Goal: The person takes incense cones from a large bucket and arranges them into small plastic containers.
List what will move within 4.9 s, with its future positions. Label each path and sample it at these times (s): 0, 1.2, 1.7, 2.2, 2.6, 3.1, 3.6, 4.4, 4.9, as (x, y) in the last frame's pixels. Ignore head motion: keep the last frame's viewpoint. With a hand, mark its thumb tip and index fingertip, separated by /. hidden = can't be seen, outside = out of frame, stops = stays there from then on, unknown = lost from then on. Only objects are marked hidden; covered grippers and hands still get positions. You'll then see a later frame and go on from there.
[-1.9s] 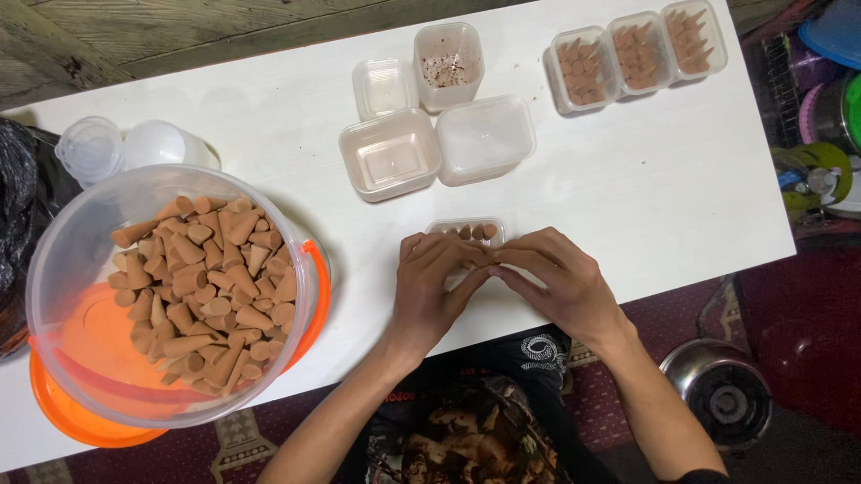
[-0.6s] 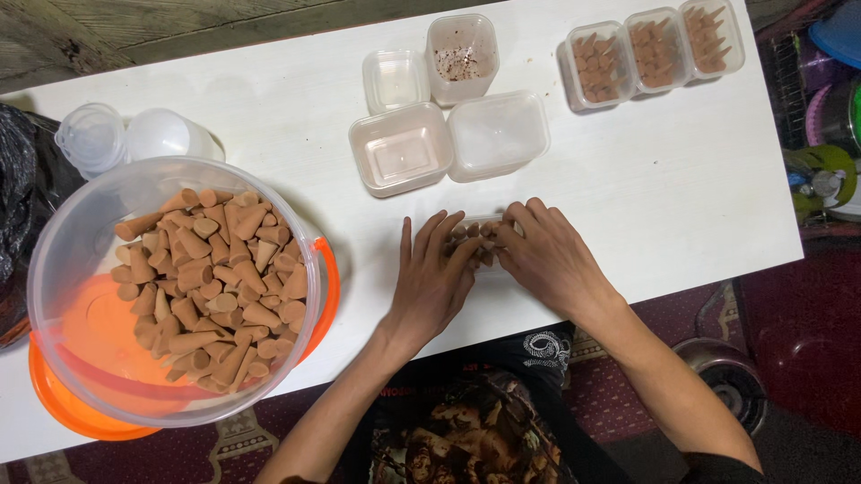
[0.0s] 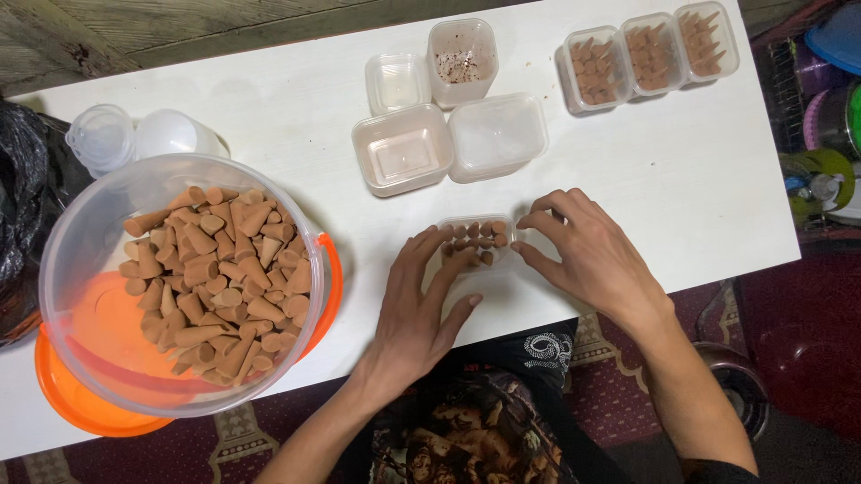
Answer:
left hand: (476, 292)/(471, 250) (91, 342)/(49, 308) (74, 278)/(78, 254) (147, 296)/(156, 281) (185, 286)/(204, 275) (176, 291)/(179, 292) (134, 301)/(143, 289) (95, 293)/(124, 276) (71, 295)/(96, 270)
right hand: (517, 249)/(520, 230) (311, 279)/(310, 252) (224, 250)/(183, 241) (249, 253)/(217, 255) (263, 204)/(208, 197) (282, 230)/(226, 209) (286, 218)/(239, 203) (275, 219)/(246, 224) (233, 292)/(203, 287)

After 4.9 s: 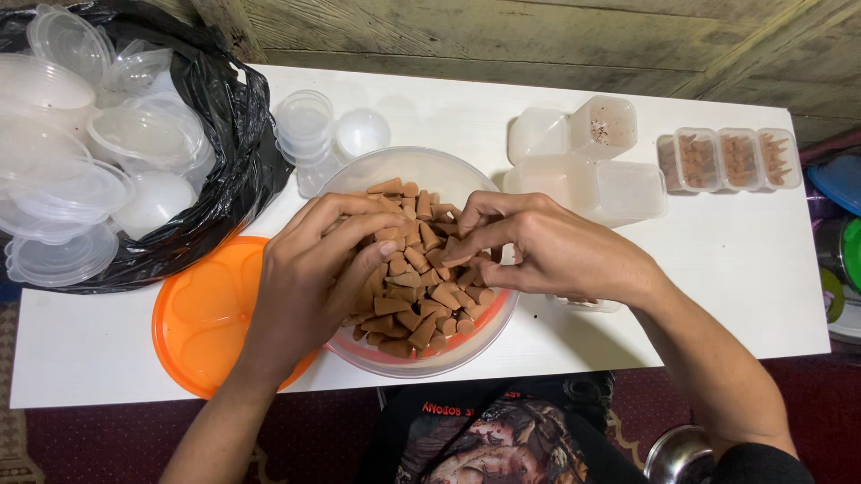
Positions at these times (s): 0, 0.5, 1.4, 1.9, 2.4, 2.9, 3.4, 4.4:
brown incense cone: (455, 250) (485, 258) (659, 261) (638, 293) (616, 291) (597, 282) hidden hidden
brown incense cone: hidden (390, 237) (618, 336) (600, 301) (595, 294) (590, 277) hidden hidden
left hand: (391, 239)/(401, 224) (395, 241)/(395, 223) (620, 344)/(618, 333) (599, 308)/(604, 301) (592, 304)/(602, 279) (588, 283)/(597, 266) (590, 261)/(590, 246) (585, 261)/(589, 248)
right hand: (471, 269)/(434, 261) (506, 254)/(480, 249) (665, 245)/(666, 243) (643, 299)/(636, 287) (624, 301)/(625, 298) (615, 296)/(614, 293) (608, 293)/(608, 289) (611, 297)/(610, 299)

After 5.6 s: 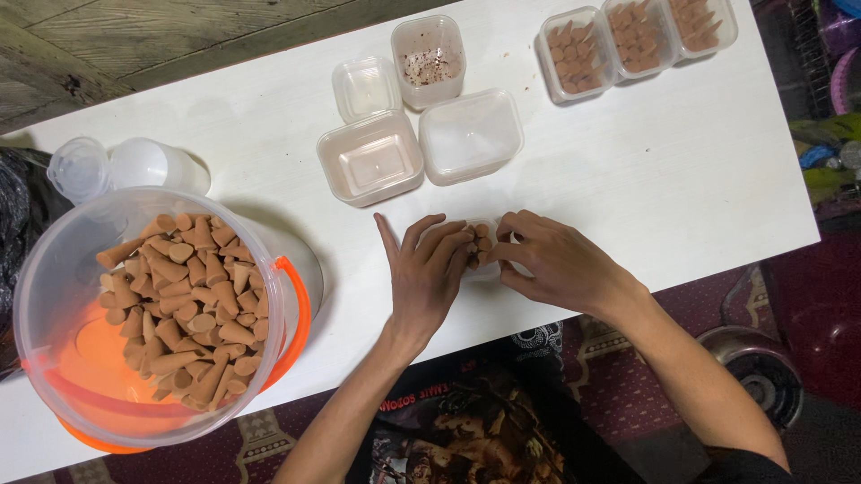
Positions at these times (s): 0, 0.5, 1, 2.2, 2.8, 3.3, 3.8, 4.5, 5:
left hand: (466, 245)/(470, 240) (469, 260)/(456, 234) (473, 274)/(449, 229) (468, 271)/(454, 246) (469, 271)/(455, 245) (471, 281)/(457, 251) (469, 297)/(458, 268) outside/(160, 463) (89, 385)/(12, 370)
right hand: (501, 266)/(498, 267) (491, 255)/(494, 250) (465, 248)/(487, 241) (462, 254)/(476, 251) (472, 259)/(473, 250) (507, 259)/(497, 264) (504, 268)/(492, 264) (462, 233)/(433, 236) (232, 258)/(199, 255)

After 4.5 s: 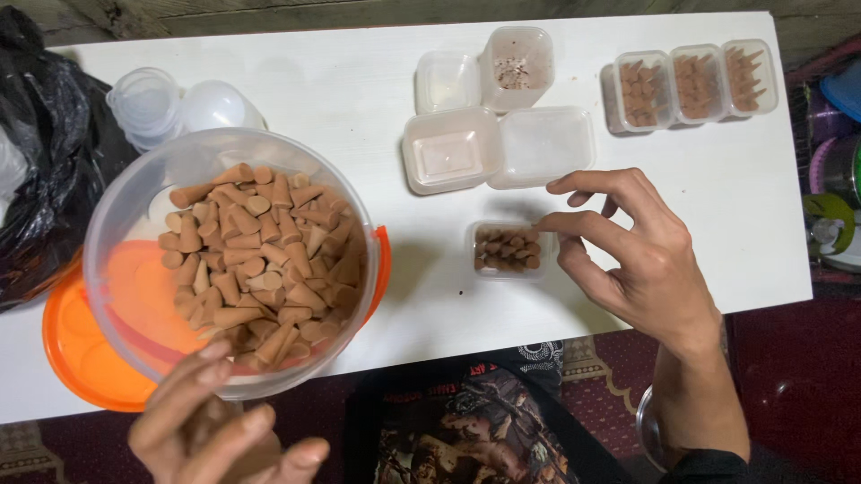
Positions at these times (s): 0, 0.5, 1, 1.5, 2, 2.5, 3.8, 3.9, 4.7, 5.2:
left hand: (316, 450)/(260, 413) (178, 322)/(110, 292) (146, 281)/(111, 239) (110, 247)/(111, 216) (164, 260)/(195, 208) (238, 225)/(257, 186) (146, 303)/(134, 277) (139, 301)/(131, 276) (163, 265)/(150, 266) (195, 263)/(185, 272)
right hand: (567, 231)/(542, 228) (361, 214)/(334, 205) (297, 198)/(283, 206) (308, 228)/(285, 235) (302, 226)/(302, 231) (311, 217)/(305, 219) (303, 281)/(326, 264) (297, 279)/(306, 257) (293, 307)/(295, 297) (279, 270)/(283, 254)

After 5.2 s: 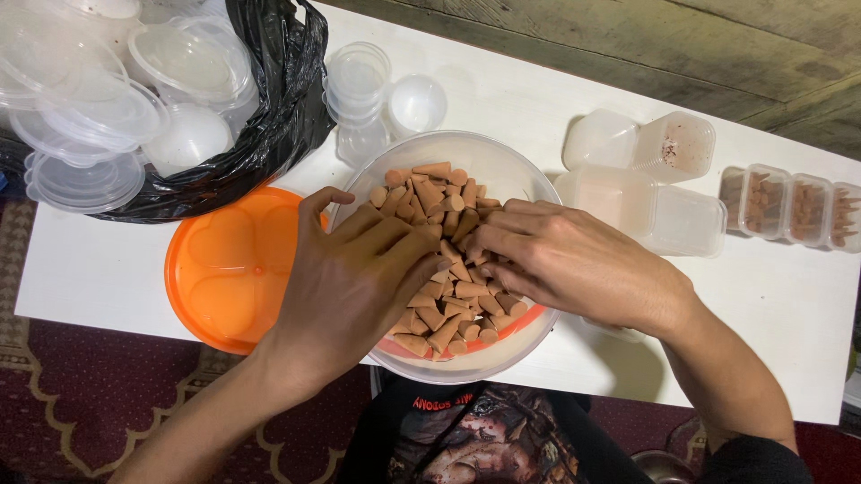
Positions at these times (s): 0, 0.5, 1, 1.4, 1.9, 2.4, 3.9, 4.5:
brown incense cone: hidden hidden hidden (532, 302) (573, 273) (640, 302) (736, 350) (684, 333)
brown incense cone: hidden hidden hidden hidden (449, 271) (531, 324) (646, 320) hidden
left hand: (440, 250)/(425, 254) (446, 250)/(424, 263) (448, 257)/(422, 264) (443, 265)/(427, 257) (450, 270)/(431, 267) (526, 318)/(514, 309) (651, 332)/(645, 323) (638, 349)/(626, 317)
right hand: (486, 274)/(484, 259) (483, 313)/(457, 271) (499, 313)/(521, 307) (548, 319)/(549, 303) (583, 288)/(557, 271) (641, 312)/(636, 294) (736, 361)/(733, 339) (693, 351)/(689, 328)

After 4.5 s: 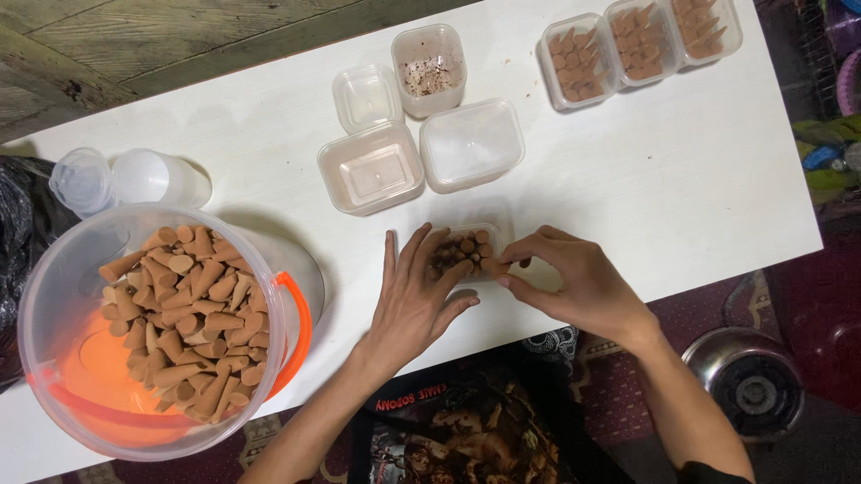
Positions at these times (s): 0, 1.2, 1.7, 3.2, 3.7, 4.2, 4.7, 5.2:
brown incense cone: (492, 268) (470, 275) hidden hidden hidden hidden hidden hidden
left hand: (480, 296)/(466, 267) (472, 290)/(469, 262) (460, 299)/(448, 274) (448, 292)/(428, 231) (446, 292)/(429, 233) (447, 293)/(429, 235) (441, 293)/(429, 259) (441, 304)/(441, 283)
right hand: (508, 282)/(497, 260) (471, 283)/(473, 285) (473, 283)/(468, 280) (443, 278)/(459, 280) (454, 276)/(444, 266) (449, 284)/(447, 272) (445, 278)/(445, 274) (462, 292)/(461, 292)

